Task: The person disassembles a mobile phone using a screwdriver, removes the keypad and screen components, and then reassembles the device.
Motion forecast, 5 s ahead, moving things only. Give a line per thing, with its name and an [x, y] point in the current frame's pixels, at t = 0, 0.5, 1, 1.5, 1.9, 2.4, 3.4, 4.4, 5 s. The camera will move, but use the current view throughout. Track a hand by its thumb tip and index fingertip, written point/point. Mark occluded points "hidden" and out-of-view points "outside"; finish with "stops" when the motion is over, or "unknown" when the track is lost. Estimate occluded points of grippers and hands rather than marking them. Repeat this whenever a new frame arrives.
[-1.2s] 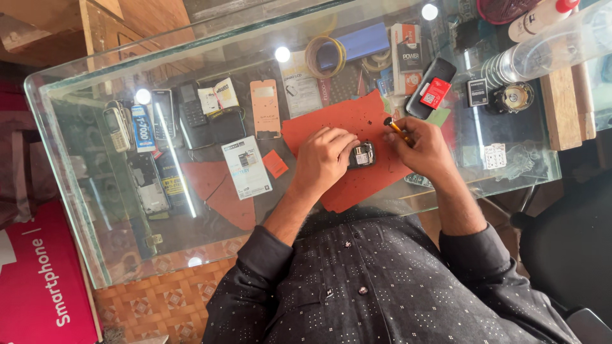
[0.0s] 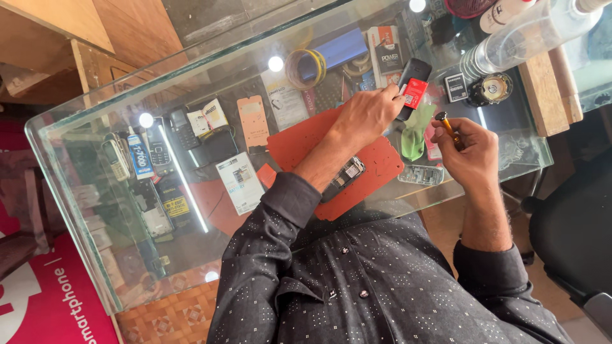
black keypad mobile phone: [344, 176] [349, 168] [326, 156] [325, 155] [323, 154] [325, 155] [326, 146] [294, 165] [288, 171]
orange-handled screwdriver: [450, 132] [419, 134] [355, 152] [338, 162] [336, 160] [339, 154] [369, 131] [318, 132] [311, 137]
left hand: [389, 105]/[394, 103] [366, 179]/[348, 146] [340, 167]/[334, 153] [338, 167]/[332, 154] [338, 166]/[333, 154] [339, 167]/[333, 153] [326, 152]/[319, 139] [296, 170]/[293, 155] [265, 168]/[285, 151]
right hand: [440, 129]/[437, 123] [408, 135]/[421, 123] [358, 157]/[379, 146] [340, 162]/[345, 159] [346, 160]/[349, 150] [345, 162]/[357, 147] [380, 138]/[403, 99] [327, 131]/[328, 124] [325, 135]/[327, 127]

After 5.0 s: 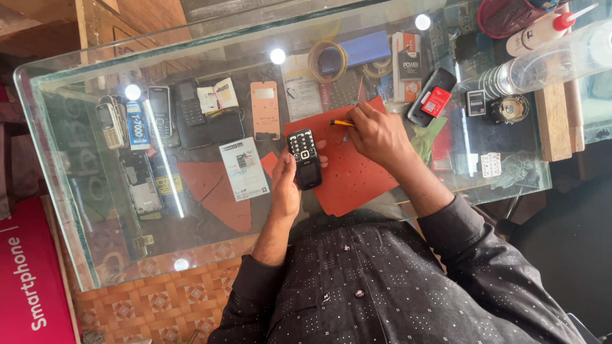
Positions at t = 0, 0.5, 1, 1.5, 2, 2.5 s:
black keypad mobile phone: [305, 160] [316, 159] [328, 155] [337, 152] [331, 148] [333, 160]
orange-handled screwdriver: [347, 124] [432, 109] [405, 125] stops
left hand: [287, 152]/[307, 138] [306, 154]/[315, 130] [347, 159]/[316, 123] [345, 170]/[324, 126] [345, 163]/[318, 121] [343, 169]/[317, 119]
right hand: [349, 127]/[353, 119] [430, 117]/[433, 108] [389, 142]/[393, 124] [346, 178]/[335, 147] [355, 177]/[343, 153] [358, 191]/[342, 156]

